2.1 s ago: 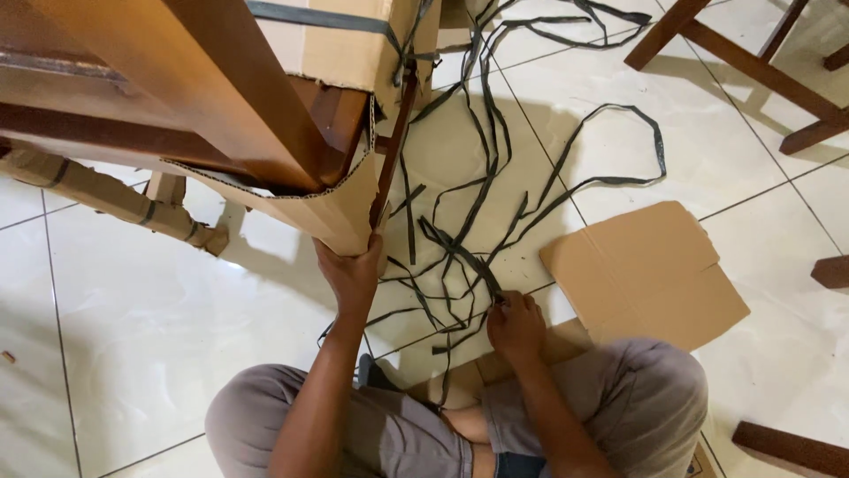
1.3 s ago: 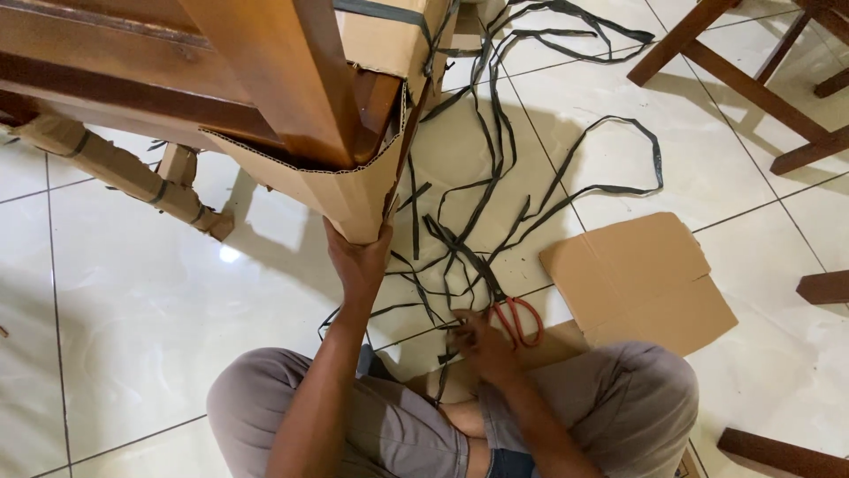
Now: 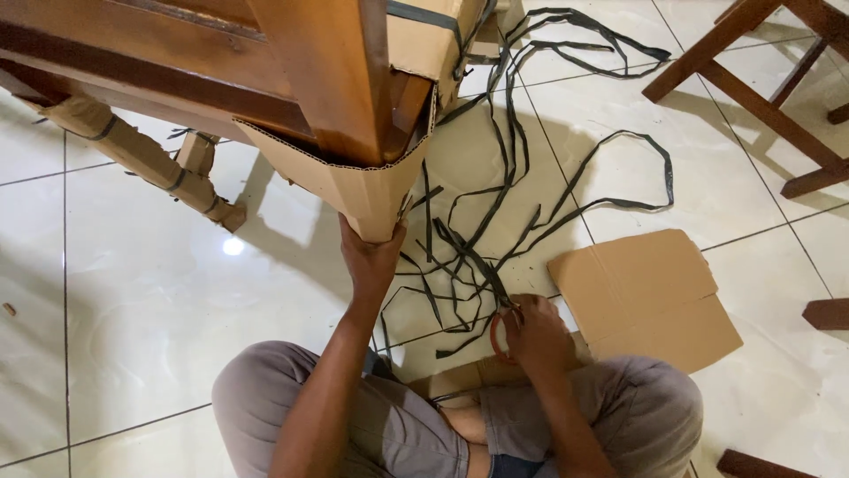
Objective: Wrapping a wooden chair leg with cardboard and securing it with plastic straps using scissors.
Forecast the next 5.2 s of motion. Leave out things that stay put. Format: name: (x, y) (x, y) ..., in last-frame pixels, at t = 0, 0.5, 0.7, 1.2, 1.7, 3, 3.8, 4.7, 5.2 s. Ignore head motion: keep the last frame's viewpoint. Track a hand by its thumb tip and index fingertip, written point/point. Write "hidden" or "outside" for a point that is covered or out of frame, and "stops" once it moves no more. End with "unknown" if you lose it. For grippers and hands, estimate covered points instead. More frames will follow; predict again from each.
black plastic strap: (458, 319) (457, 272) (461, 265) (426, 270) (406, 260) (400, 282) (398, 283) (404, 256) (399, 252)
folded cardboard wrap: (362, 190) (365, 192) (366, 194) (368, 189) (375, 198) (371, 189) (371, 188) (379, 193) (379, 193)
left hand: (407, 222)/(363, 200) (406, 221)/(364, 198) (405, 220)/(359, 197) (400, 220)/(359, 190) (408, 217)/(368, 198) (416, 192)/(341, 160) (408, 211)/(382, 175) (405, 218)/(385, 180) (406, 219)/(372, 158)
right hand: (504, 311)/(511, 298) (454, 277)/(455, 273) (465, 267)/(463, 259) (341, 240)/(363, 173) (384, 253)/(367, 189) (351, 219)/(386, 171) (343, 232)/(369, 172) (407, 243)/(404, 211) (415, 185)/(401, 173)

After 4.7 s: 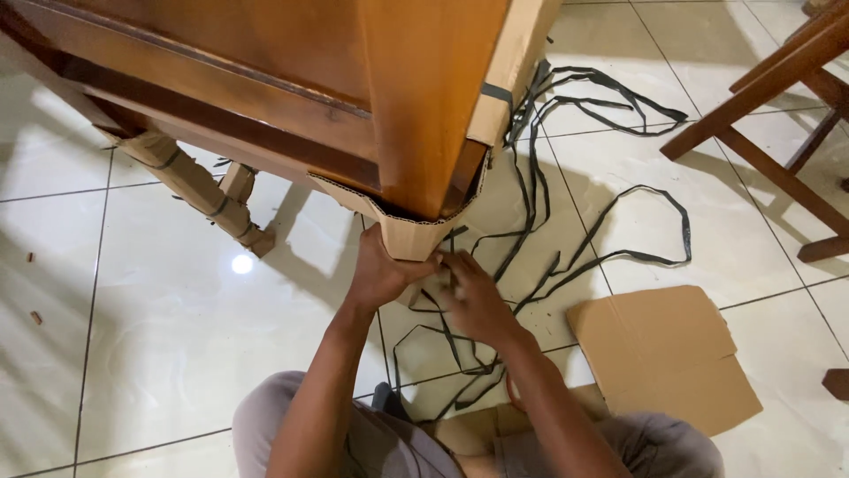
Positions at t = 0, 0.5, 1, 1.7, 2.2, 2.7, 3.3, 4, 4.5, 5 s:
black plastic strap: (431, 299) (429, 295) (418, 299) (415, 296) (411, 296) (391, 265) (395, 268) (388, 272) (392, 273) (387, 279)
left hand: (434, 261)/(418, 223) (436, 263)/(408, 202) (438, 271)/(398, 190) (369, 239)/(346, 181) (369, 227)/(375, 234) (356, 246)/(369, 246) (364, 255)/(370, 260) (365, 258)/(372, 269) (375, 274)/(382, 283) (375, 292)/(382, 298)
right hand: (434, 285)/(433, 253) (447, 230)/(435, 219) (410, 271)/(418, 207) (381, 264)/(395, 216) (375, 258)/(389, 213) (380, 255)/(402, 210) (401, 259)/(431, 253) (402, 287)/(389, 284) (401, 294)/(387, 287) (394, 306)/(392, 292)

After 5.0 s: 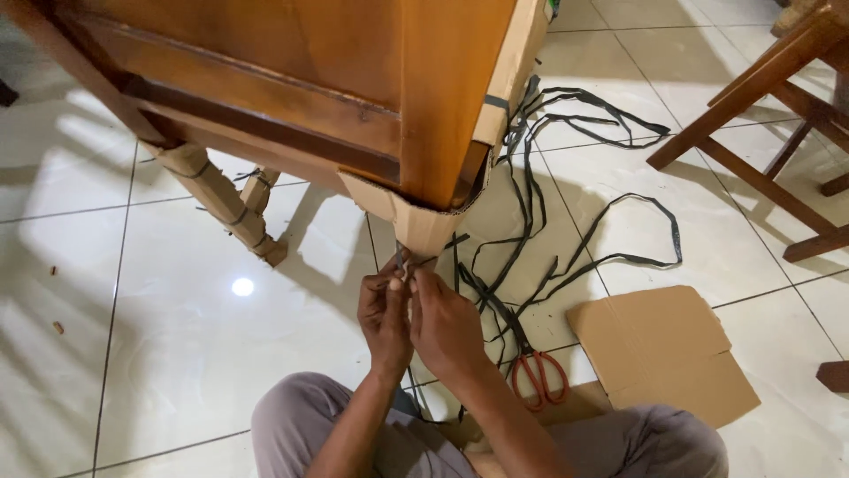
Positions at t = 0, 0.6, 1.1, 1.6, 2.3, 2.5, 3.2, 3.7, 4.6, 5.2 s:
black plastic strap: (405, 270) (419, 277) (435, 287) (426, 279) (435, 276) (436, 278) (433, 284) (425, 272) (428, 272) (432, 271)
left hand: (394, 281)/(400, 287) (414, 287)/(420, 289) (425, 290)/(431, 291) (434, 292)/(424, 285) (441, 292)/(441, 277) (436, 283)/(438, 280) (427, 267)/(427, 280) (428, 266)/(428, 277) stops
right hand: (412, 292)/(409, 281) (421, 310)/(417, 296) (454, 284)/(448, 279) (422, 268)/(420, 262) (447, 277)/(445, 291) (450, 282)/(448, 292) (449, 294)/(447, 301) (433, 269)/(443, 272) (441, 270)/(452, 267) (436, 268)/(446, 261)

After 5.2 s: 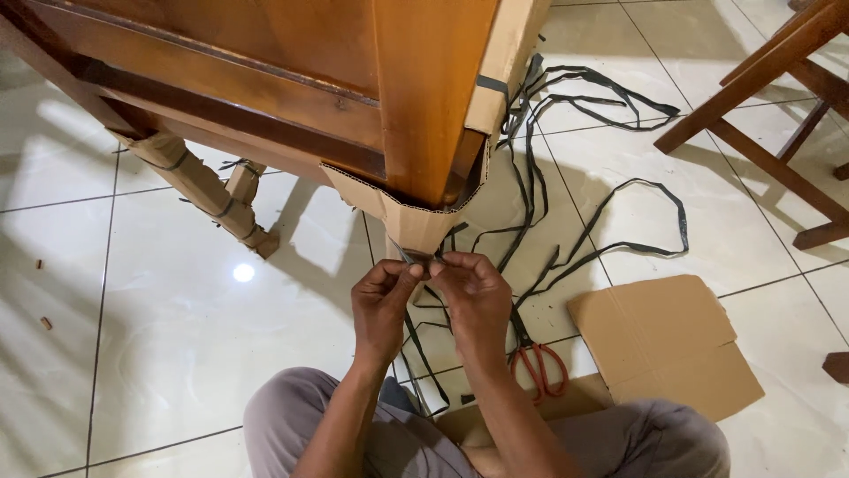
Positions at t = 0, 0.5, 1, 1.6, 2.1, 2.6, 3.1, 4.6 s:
black plastic strap: (424, 267) (427, 269) (424, 260) (415, 251) (415, 250) (417, 252) (409, 262) (427, 259)
left hand: (420, 263)/(424, 268) (417, 261)/(421, 272) (405, 251)/(410, 274) (375, 235)/(393, 264) (378, 228)/(388, 261) (354, 201)/(385, 245) (351, 201)/(382, 234) (419, 284)/(421, 296)
right hand: (428, 265)/(439, 256) (439, 259)/(445, 252) (471, 236)/(459, 252) (445, 251)/(439, 254) (439, 275)/(430, 259) (440, 266)/(434, 282) (431, 287)/(423, 301) (443, 261)/(434, 256)

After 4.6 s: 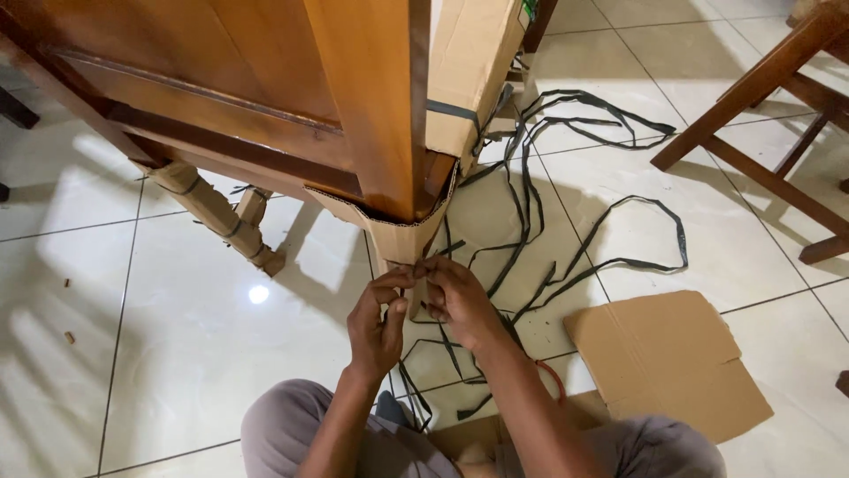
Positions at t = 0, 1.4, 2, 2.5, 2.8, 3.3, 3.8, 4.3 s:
black plastic strap: (411, 272) (398, 297) (419, 282) (421, 274) (409, 274) (408, 272) (407, 274) (399, 273)
left hand: (400, 295)/(403, 307) (393, 281)/(392, 284) (400, 284)/(405, 283) (401, 281)/(390, 285) (402, 282)/(393, 282) (403, 279)/(393, 278) (397, 281)/(387, 279) (398, 282)/(385, 280)
right hand: (429, 274)/(420, 269) (399, 350)/(393, 332) (419, 290)/(419, 285) (416, 300)/(408, 288) (409, 293)/(413, 295) (413, 290)/(404, 288) (416, 279)/(422, 274) (405, 279)/(395, 274)

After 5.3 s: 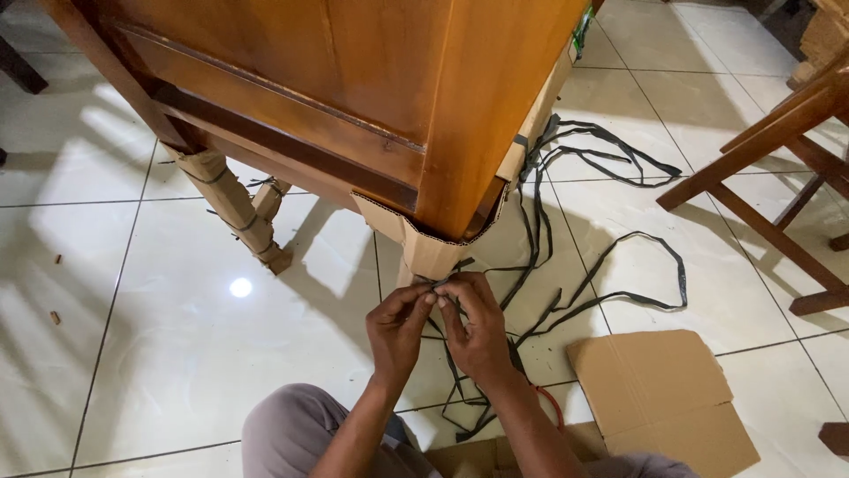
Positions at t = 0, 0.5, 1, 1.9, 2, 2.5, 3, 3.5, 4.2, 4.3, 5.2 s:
red-handled scissors: (535, 389) (535, 389) (535, 389) (535, 389) (535, 389) (535, 389) (535, 389) (535, 389) (550, 384) (558, 392) (434, 364)
black plastic strap: (435, 288) (433, 287) (432, 290) (435, 296) (435, 295) (440, 303) (438, 309) (437, 311) (429, 319) (425, 317) (416, 313)
left hand: (429, 294)/(431, 290) (426, 290)/(428, 290) (422, 288)/(427, 289) (413, 282)/(417, 283) (415, 284)/(417, 284) (435, 290)/(434, 299) (434, 288)/(437, 298) (439, 305)/(440, 307) (425, 325)/(430, 324) (423, 325)/(424, 309) (408, 318)/(413, 319)
right hand: (446, 296)/(435, 293) (441, 298)/(438, 295) (437, 307)/(436, 312) (449, 329)/(457, 352) (449, 328)/(457, 352) (443, 332)/(450, 354) (439, 338)/(446, 360) (494, 385)/(492, 385) (525, 403)/(541, 388) (531, 403)/(531, 382) (447, 371)/(426, 344)

